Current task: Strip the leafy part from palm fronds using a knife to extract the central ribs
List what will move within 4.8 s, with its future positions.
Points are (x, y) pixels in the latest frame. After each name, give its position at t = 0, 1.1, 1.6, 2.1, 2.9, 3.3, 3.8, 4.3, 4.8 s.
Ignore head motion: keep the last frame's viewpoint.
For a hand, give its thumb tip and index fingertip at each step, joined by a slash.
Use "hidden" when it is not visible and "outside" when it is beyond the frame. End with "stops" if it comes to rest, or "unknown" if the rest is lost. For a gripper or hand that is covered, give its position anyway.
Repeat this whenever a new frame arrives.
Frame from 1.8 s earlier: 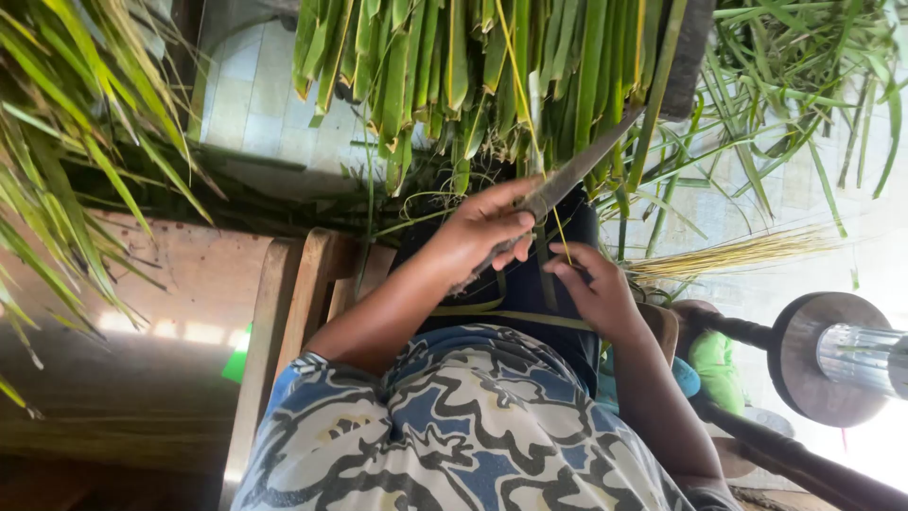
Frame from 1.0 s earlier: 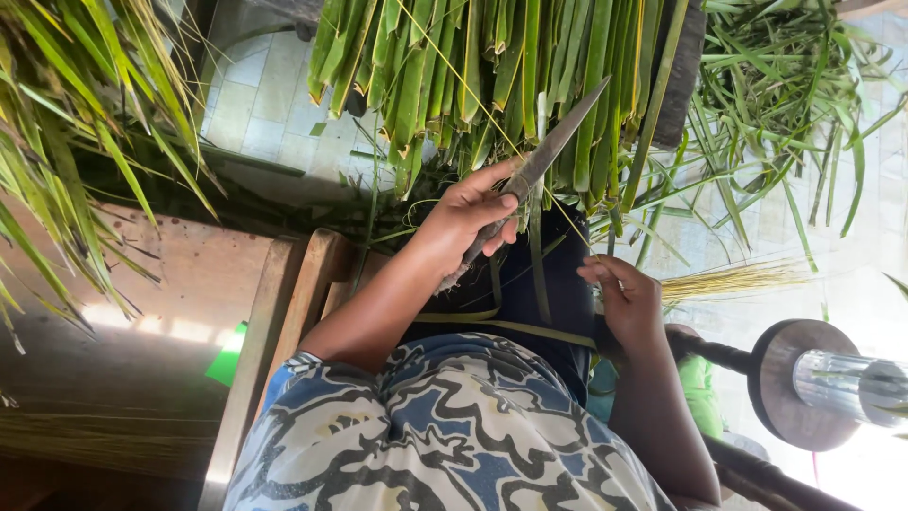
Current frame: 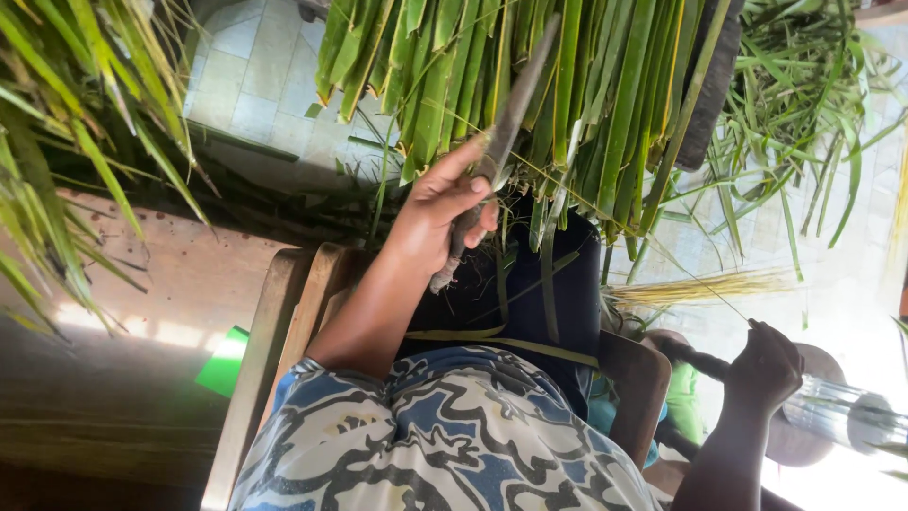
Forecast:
long-bladed knife: (495, 153) (635, 284) (636, 284) (601, 236) (642, 292) (591, 230) (578, 213) (568, 227) (565, 224)
thin yellow palm rib: (596, 213) (711, 283) (688, 306) (714, 335) (695, 324) (698, 336) (689, 326) (690, 324) (731, 337)
left hand: (486, 191)/(490, 130) (613, 300)/(636, 257) (617, 300)/(638, 256) (594, 248)/(607, 205) (621, 313)/(649, 270) (585, 242)/(605, 207) (566, 236)/(578, 185) (554, 242)/(573, 196) (558, 254)/(566, 205)
right hand: (763, 334)/(751, 324) (719, 286)/(731, 293) (700, 320)/(707, 328) (722, 351)/(729, 358) (685, 316)/(696, 323) (680, 320)/(690, 325) (686, 321)/(694, 325) (688, 321)/(697, 330) (694, 304)/(700, 306)

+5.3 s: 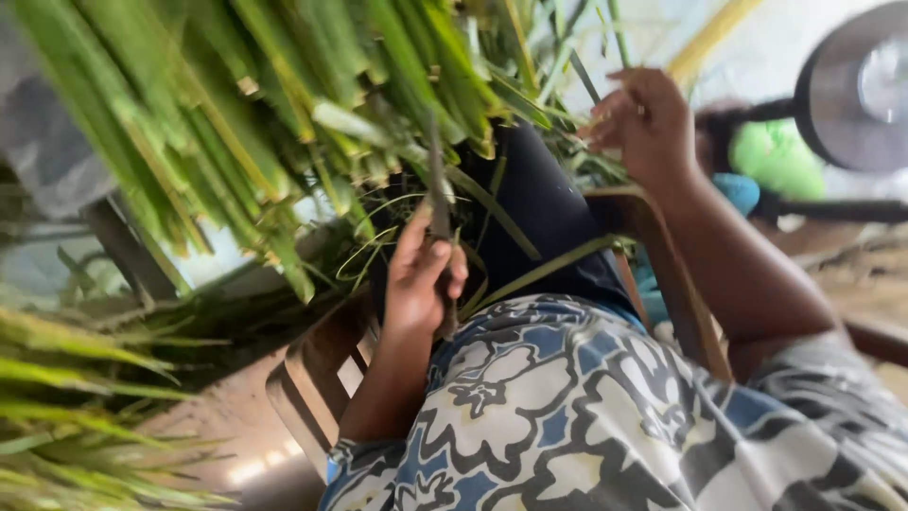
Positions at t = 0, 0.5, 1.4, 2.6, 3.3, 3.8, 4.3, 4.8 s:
long-bladed knife: (440, 220) (532, 221) (521, 192) (437, 295) (442, 272) (473, 314) (482, 325) (480, 314)
long green palm leaflet: outside outside outside outside (255, 168) (228, 258) (355, 160) (250, 139)
left hand: (445, 246)/(431, 195) (527, 237)/(527, 204) (525, 197)/(516, 178) (452, 320)/(446, 271) (435, 294)/(433, 250) (457, 333)/(467, 297) (461, 347)/(466, 293) (463, 346)/(470, 287)
right hand: (617, 98)/(611, 82) (689, 78)/(682, 75) (665, 92)/(666, 105) (526, 28)/(500, 47) (467, 261)/(438, 246) (477, 287)/(512, 311) (494, 278)/(484, 314) (495, 271)/(483, 264)

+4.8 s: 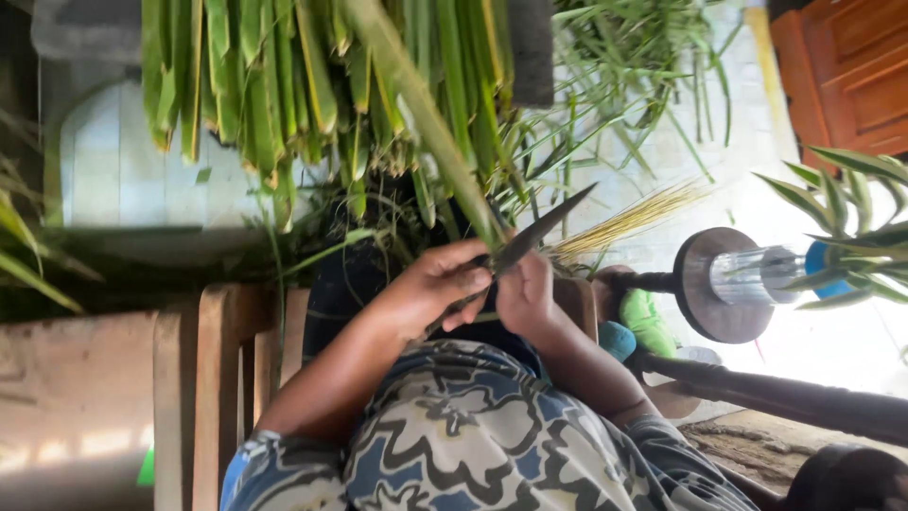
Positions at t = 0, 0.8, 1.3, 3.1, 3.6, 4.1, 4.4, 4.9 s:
long-bladed knife: (506, 255) (493, 234) (462, 199) (328, 113) (256, 124) (303, 163) (488, 269) (499, 286)
long green palm leaflet: (397, 71) (448, 118) (444, 114) (370, 152) (457, 193) (431, 227) (428, 134) (455, 166)
left hand: (484, 274)/(504, 237) (467, 254)/(480, 227) (445, 227)/(450, 197) (330, 147)/(342, 141) (258, 140)/(263, 124) (317, 184)/(321, 171) (471, 286)/(482, 229) (476, 300)/(496, 265)
right hand: (500, 257)/(499, 242) (496, 256)/(504, 287) (475, 277)/(474, 308) (580, 344)/(587, 369) unknown

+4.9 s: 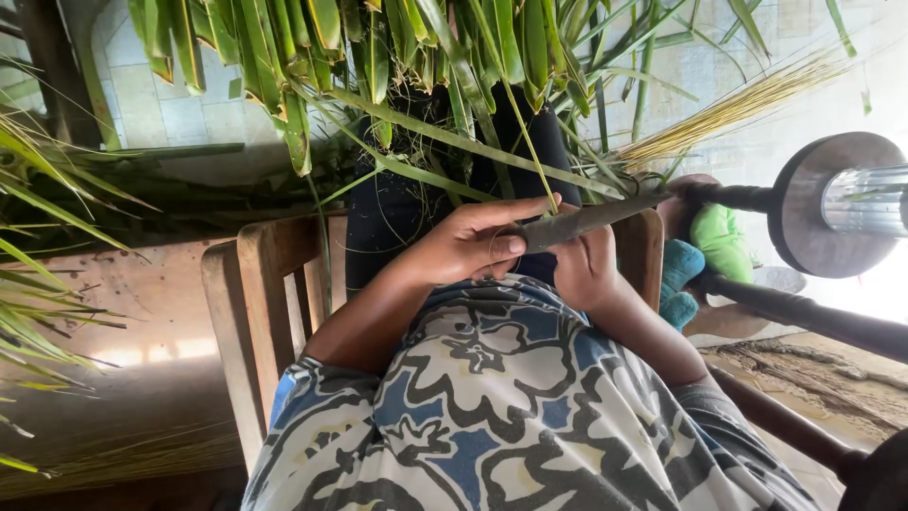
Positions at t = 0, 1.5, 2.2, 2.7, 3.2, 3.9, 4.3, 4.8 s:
long-bladed knife: (550, 230) (520, 174) (492, 160) (540, 226) (505, 170) (520, 179) (498, 143) (512, 161)
long green palm leaflet: (499, 64) (482, 68) (473, 72) (476, 83) (466, 94) (470, 56) (470, 69) (481, 58)
left hand: (521, 246)/(548, 203) (498, 205)/(512, 159) (481, 190)/(492, 134) (516, 240)/(541, 197) (483, 201)/(497, 154) (501, 205)/(513, 157) (476, 176)/(486, 130) (490, 188)/(502, 142)
right hand: (559, 220)/(546, 245) (553, 228)/(566, 259) (552, 263)/(566, 286) (561, 240)/(571, 268) (557, 274)/(562, 296) (533, 202)/(516, 206) (536, 223)/(510, 214) (535, 212)/(515, 195)

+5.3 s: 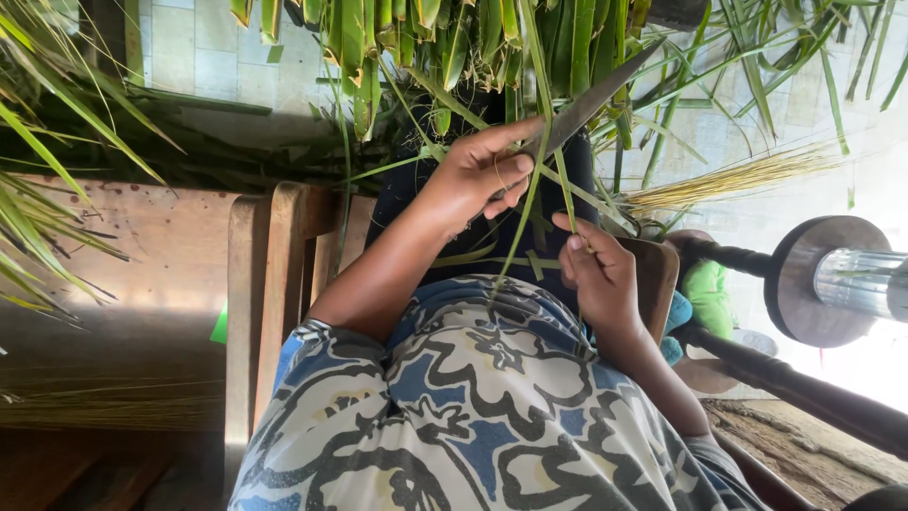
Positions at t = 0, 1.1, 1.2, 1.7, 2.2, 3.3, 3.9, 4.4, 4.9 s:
long-bladed knife: (550, 138) (524, 75) (509, 81) (568, 172) (547, 134) (548, 134) (484, 70) (576, 200) (573, 189)
long green palm leaflet: (541, 71) (538, 41) (541, 38) (535, 45) (541, 60) (542, 65) (549, 79) (529, 67) (532, 81)
left hand: (527, 169)/(545, 125) (505, 122)/(518, 68) (496, 120)/(508, 62) (547, 192)/(573, 146) (526, 161)/(546, 106) (528, 158)/(548, 113) (478, 103)/(486, 45) (552, 212)/(582, 173) (547, 210)/(582, 163)
right hand: (575, 238)/(559, 216) (614, 247)/(592, 230) (620, 256)/(599, 236) (600, 243)/(578, 226) (592, 272)/(570, 262) (597, 251)/(573, 246) (609, 276)/(587, 273) (581, 210)/(567, 205) (594, 198)/(580, 193)

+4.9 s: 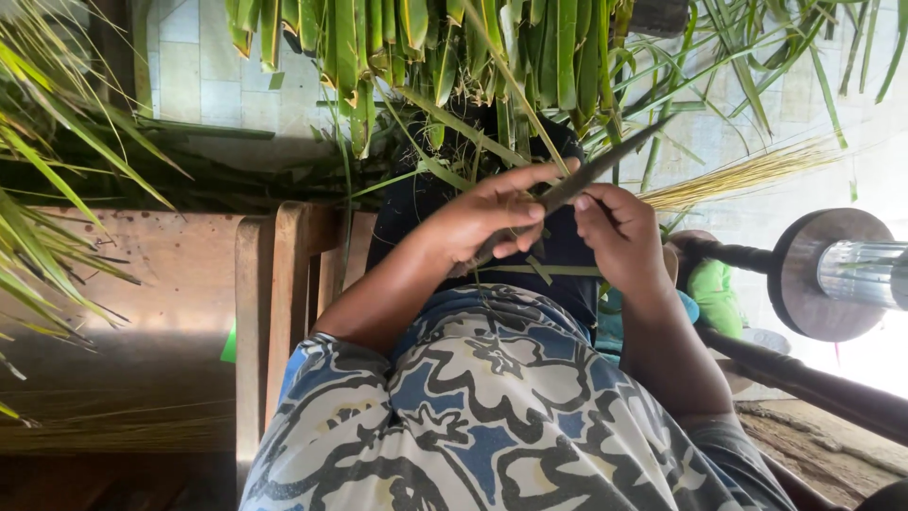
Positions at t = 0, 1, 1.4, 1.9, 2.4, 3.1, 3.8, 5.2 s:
long-bladed knife: (562, 193) (567, 191) (536, 141) (493, 100) (445, 63) (550, 184) (533, 150) (522, 155)
long green palm leaflet: (516, 92) (565, 152) (536, 137) (513, 130) (499, 118) (555, 133) (533, 114) (557, 108)
left hand: (538, 214)/(570, 167) (549, 207)/(568, 169) (520, 170)/(532, 126) (490, 128)/(492, 74) (456, 65)/(444, 9) (530, 200)/(548, 162) (515, 179)/(539, 124) (498, 175)/(517, 124)
right hand: (585, 201)/(571, 197) (575, 200)/(559, 208) (564, 227)/(550, 235) (567, 265)/(557, 279) (573, 273)/(561, 284) (575, 200)/(565, 170) (594, 209)/(578, 192) (605, 214)/(599, 192)

